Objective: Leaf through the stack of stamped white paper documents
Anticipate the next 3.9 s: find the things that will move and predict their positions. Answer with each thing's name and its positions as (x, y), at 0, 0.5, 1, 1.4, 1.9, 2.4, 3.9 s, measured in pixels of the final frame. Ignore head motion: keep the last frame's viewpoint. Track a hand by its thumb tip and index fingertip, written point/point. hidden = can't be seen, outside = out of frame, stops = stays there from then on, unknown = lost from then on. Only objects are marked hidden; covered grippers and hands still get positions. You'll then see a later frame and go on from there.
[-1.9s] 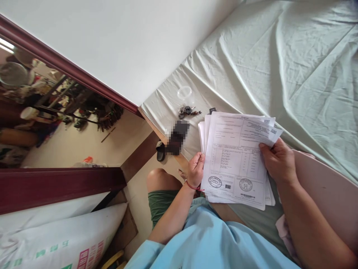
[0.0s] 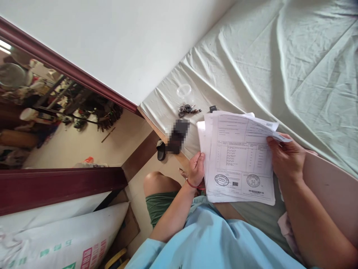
stack of stamped white documents: (239, 157) (238, 159) (240, 158) (235, 158) (235, 159) (235, 159) (235, 166)
left hand: (204, 153)/(204, 163) (204, 153)/(205, 163) (206, 153)/(205, 164) (205, 152)/(204, 163) (204, 153)/(204, 164) (206, 154)/(208, 162) (203, 153)/(208, 151)

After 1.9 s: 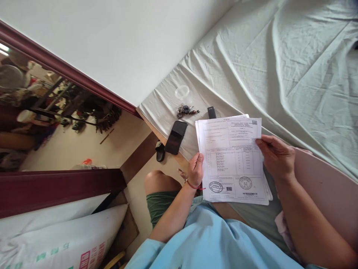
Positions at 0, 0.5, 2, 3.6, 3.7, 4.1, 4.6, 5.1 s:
stack of stamped white documents: (232, 158) (233, 159) (232, 165) (238, 166) (239, 165) stops
left hand: (202, 153)/(202, 164) (204, 154)/(206, 162) (201, 153)/(206, 151) (208, 140)/(210, 143) (208, 140)/(210, 142) (211, 140)/(213, 143) stops
right hand: (255, 141)/(254, 140) (255, 141)/(253, 140) (215, 124)/(213, 129) (222, 126)/(222, 130) (222, 125)/(223, 129) (223, 122)/(220, 121) (212, 125)/(208, 126) (208, 128)/(203, 117)

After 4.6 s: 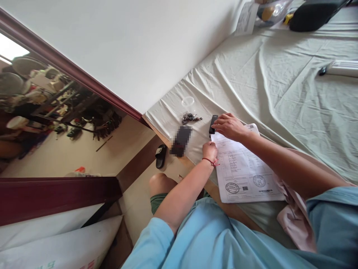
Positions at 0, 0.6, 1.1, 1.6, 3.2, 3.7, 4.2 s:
stack of stamped white documents: (243, 164) (241, 166) (241, 165) (239, 171) (232, 147) (227, 146) (233, 146)
left hand: (215, 144)/(217, 146) (213, 144)/(216, 146) (214, 144)/(215, 147) (211, 149)/(213, 154) (207, 150)/(209, 151) (206, 151)/(206, 150) (209, 152)/(207, 148)
right hand: (215, 130)/(211, 131) (211, 132)/(206, 124) (212, 134)/(207, 127) (221, 119)/(218, 109) (253, 134)/(255, 138) (265, 127)/(266, 126) (251, 135)/(253, 134)

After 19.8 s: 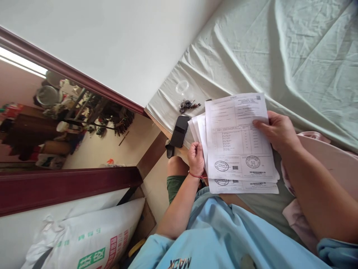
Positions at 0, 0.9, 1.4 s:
left hand: (201, 143)/(202, 147) (204, 144)/(196, 134) (208, 141)/(207, 137)

